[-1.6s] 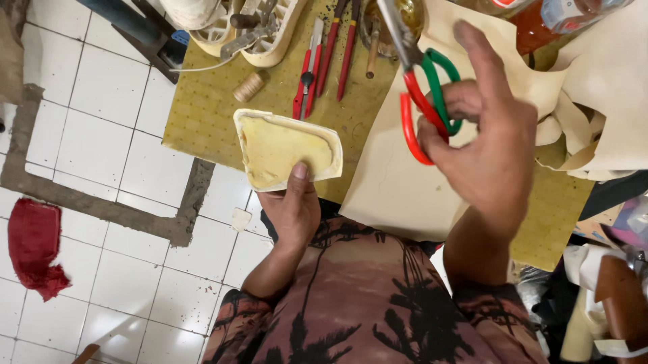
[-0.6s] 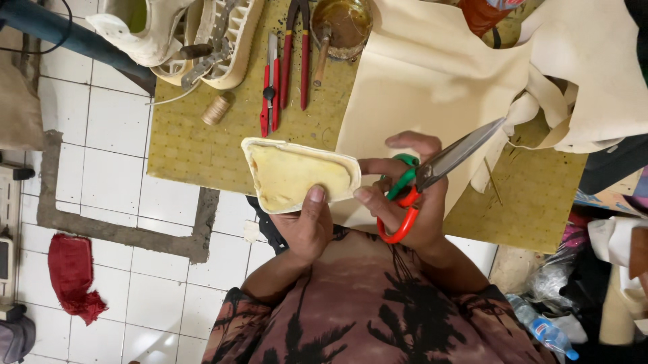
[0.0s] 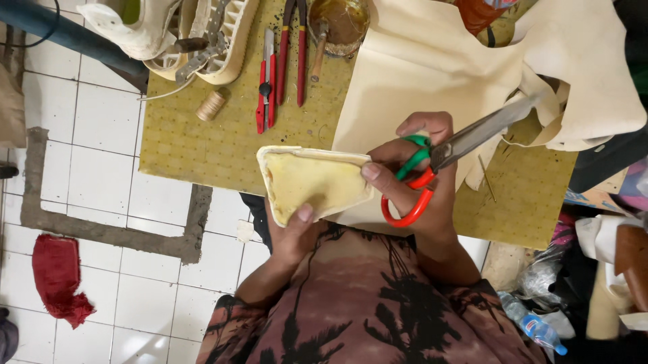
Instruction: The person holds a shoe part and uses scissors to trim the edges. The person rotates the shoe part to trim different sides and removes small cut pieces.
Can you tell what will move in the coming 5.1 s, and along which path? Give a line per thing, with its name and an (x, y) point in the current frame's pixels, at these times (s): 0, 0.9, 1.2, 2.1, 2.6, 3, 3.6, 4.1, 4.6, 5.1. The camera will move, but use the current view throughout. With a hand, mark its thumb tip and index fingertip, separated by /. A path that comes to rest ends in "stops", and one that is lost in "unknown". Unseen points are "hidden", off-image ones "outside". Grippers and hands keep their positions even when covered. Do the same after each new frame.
cream shoe part with yellow foam padding: (312, 183) (304, 199) (302, 200) (298, 198) (291, 198) (290, 197) (286, 198) (294, 197) stops
scissors with red and green handles: (435, 160) (381, 220) (381, 221) (377, 220) (374, 220) (375, 219) (372, 218) (376, 215) stops
left hand: (320, 200)/(297, 159) (315, 227)/(281, 204) (311, 226)/(276, 209) (310, 224)/(274, 205) (306, 221)/(266, 195) (300, 219)/(264, 189) (293, 218)/(256, 188) (298, 215)/(269, 187) (295, 216)/(272, 191) (296, 218)/(277, 194)
right hand: (366, 171)/(394, 145) (374, 264)/(361, 224) (375, 272)/(363, 219) (369, 272)/(359, 220) (365, 276)/(357, 220) (363, 274)/(357, 221) (358, 269)/(356, 220) (359, 264)/(368, 229) (357, 263)/(361, 215) (356, 261)/(373, 230)

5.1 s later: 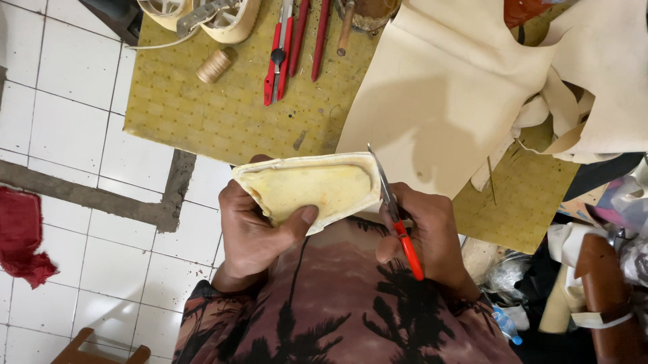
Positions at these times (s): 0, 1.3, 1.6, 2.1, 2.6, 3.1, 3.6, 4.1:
cream shoe part with yellow foam padding: (306, 189) (283, 174) (285, 178) (287, 183) (279, 183) (273, 182) (263, 177) (262, 175)
scissors with red and green handles: (394, 212) (394, 194) (367, 221) (370, 223) (369, 225) stops
left hand: (308, 210)/(290, 182) (323, 211)/(304, 171) (336, 210)/(313, 171) (333, 215)/(307, 170) (323, 211)/(290, 166) (319, 212)/(283, 167) (311, 214)/(276, 170) (316, 212)/(285, 170)
right hand: (372, 263)/(386, 229) (371, 248)/(371, 176) (356, 277)/(348, 213) (362, 280)/(354, 223) (362, 288)/(359, 230) stops

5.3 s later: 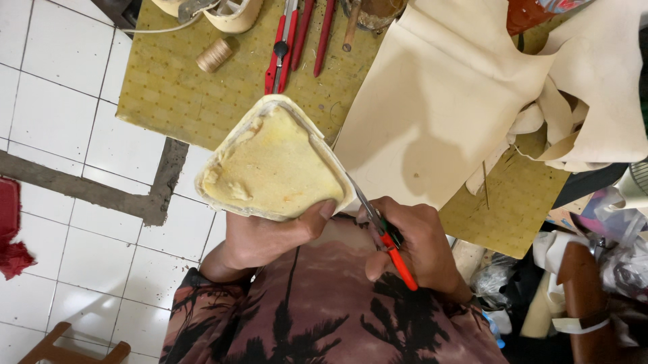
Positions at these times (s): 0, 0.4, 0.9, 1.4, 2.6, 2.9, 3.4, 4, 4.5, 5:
cream shoe part with yellow foam padding: (275, 165) (282, 168) (291, 174) (296, 183) (298, 194) (293, 188) (333, 213) (333, 207) (321, 208) (319, 203)
scissors with red and green handles: (380, 226) (382, 225) (383, 228) (385, 230) (383, 236) (420, 221) (473, 189) (467, 189) (471, 215) (408, 215)
left hand: (318, 210)/(305, 168) (323, 214)/(313, 172) (333, 218)/(326, 179) (339, 222)/(334, 185) (347, 235)/(348, 203) (347, 242)/(350, 208) (366, 244)/(358, 213) (340, 235)/(332, 191) (335, 221)/(313, 192) (333, 213)/(315, 196)
right hand: (365, 283)/(361, 223) (369, 287)/(365, 223) (368, 290)/(365, 226) (368, 288)/(367, 227) (356, 281)/(365, 235) (412, 276)/(387, 224) (391, 205)/(435, 191) (391, 201)/(422, 183) (390, 187)/(408, 189) (370, 189)/(428, 162)

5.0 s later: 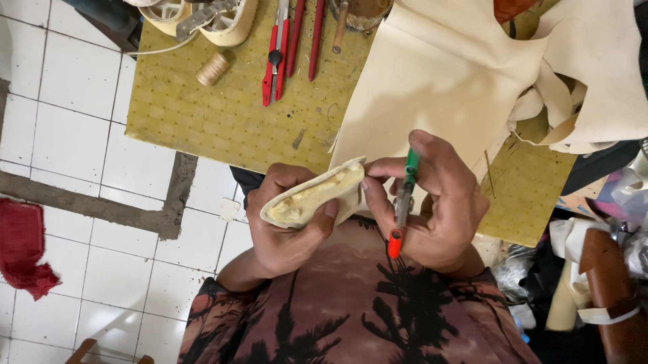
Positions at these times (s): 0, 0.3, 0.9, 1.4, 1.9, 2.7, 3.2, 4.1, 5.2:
cream shoe part with yellow foam padding: (317, 196) (321, 198) (311, 187) (322, 191) (294, 181) (329, 201) (331, 194) (352, 207) (352, 198)
scissors with red and green handles: (404, 200) (426, 180) (447, 155) (447, 147) (372, 219) (390, 222) (397, 225) (405, 237) (406, 195)
left hand: (332, 205)/(314, 191) (327, 199)/(309, 183) (324, 205)/(289, 161) (332, 207)/(297, 165) (280, 182)/(251, 155) (325, 197)/(290, 186) (321, 199)/(296, 185) (342, 202)/(313, 201) (345, 208)/(322, 190)
right hand: (366, 179)/(417, 145) (415, 167)/(429, 158) (387, 172)/(428, 121) (374, 180)/(409, 119) (355, 240)/(359, 225) (368, 229)/(374, 218) (368, 229)/(379, 219) (369, 237)/(379, 218) (381, 219)/(381, 207)

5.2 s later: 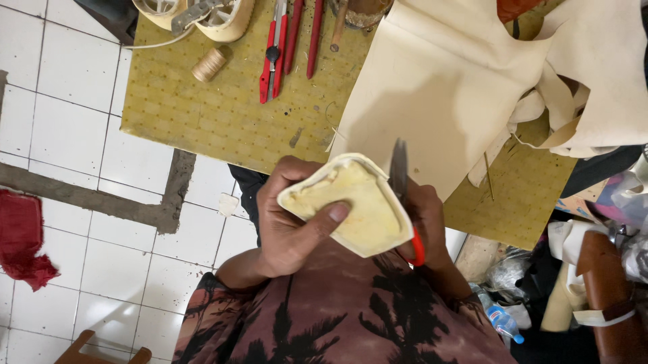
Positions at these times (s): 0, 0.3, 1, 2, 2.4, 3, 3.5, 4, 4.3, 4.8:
cream shoe part with yellow foam padding: (349, 202) (320, 193) (350, 209) (321, 180) (320, 177) (320, 178) (325, 183) (331, 189) (324, 188) (308, 183)
scissors with red and green handles: (405, 199) (396, 218) (487, 187) (380, 216) (380, 213) (380, 211) (385, 214) stops
left hand: (342, 213)/(319, 193) (327, 200)/(302, 173) (357, 217)/(338, 190) (336, 191)/(292, 147) (336, 189)/(290, 145) (336, 191)/(290, 146) (341, 195)/(297, 148) (348, 204)/(306, 155) (340, 205)/(293, 152) (319, 199)/(265, 151)
right hand: (378, 223)/(379, 210) (386, 267)/(375, 222) (402, 197)/(446, 171) (375, 259)/(366, 219) (374, 255)/(375, 225) (361, 248)/(377, 223) (376, 260)/(380, 225) (374, 245)/(388, 229) (379, 260)/(383, 227) (374, 260)/(368, 212)

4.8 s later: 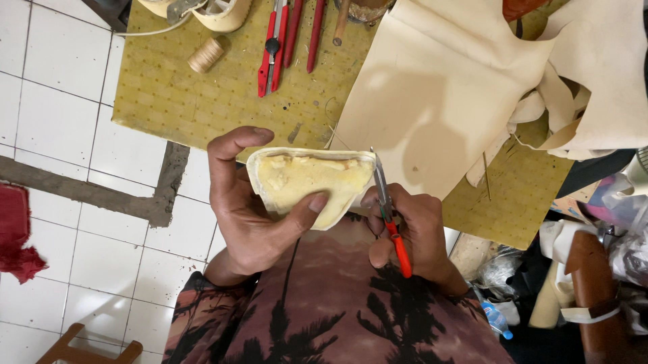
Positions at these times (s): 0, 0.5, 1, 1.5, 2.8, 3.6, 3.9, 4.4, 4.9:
cream shoe part with yellow foam padding: (309, 185) (293, 176) (276, 168) (266, 165) (280, 183) (288, 192) (288, 193) (296, 202) (300, 207)
scissors with red and green handles: (388, 214) (385, 216) (380, 220) (378, 224) (380, 234) stops
left hand: (321, 202)/(264, 151) (305, 193)/(233, 142) (284, 183)/(208, 140) (278, 176)/(198, 132) (300, 199)/(213, 129) (307, 211)/(219, 131) (307, 215)/(217, 134) (313, 219)/(227, 138) (319, 222)/(246, 144)
right hand: (375, 264)/(368, 213) (375, 270)/(366, 217) (362, 274)/(364, 224) (363, 281)/(361, 225) (361, 292)/(359, 230) (363, 293)/(365, 235) (360, 286)/(370, 244) (362, 290)/(373, 247) (363, 293)/(364, 233)

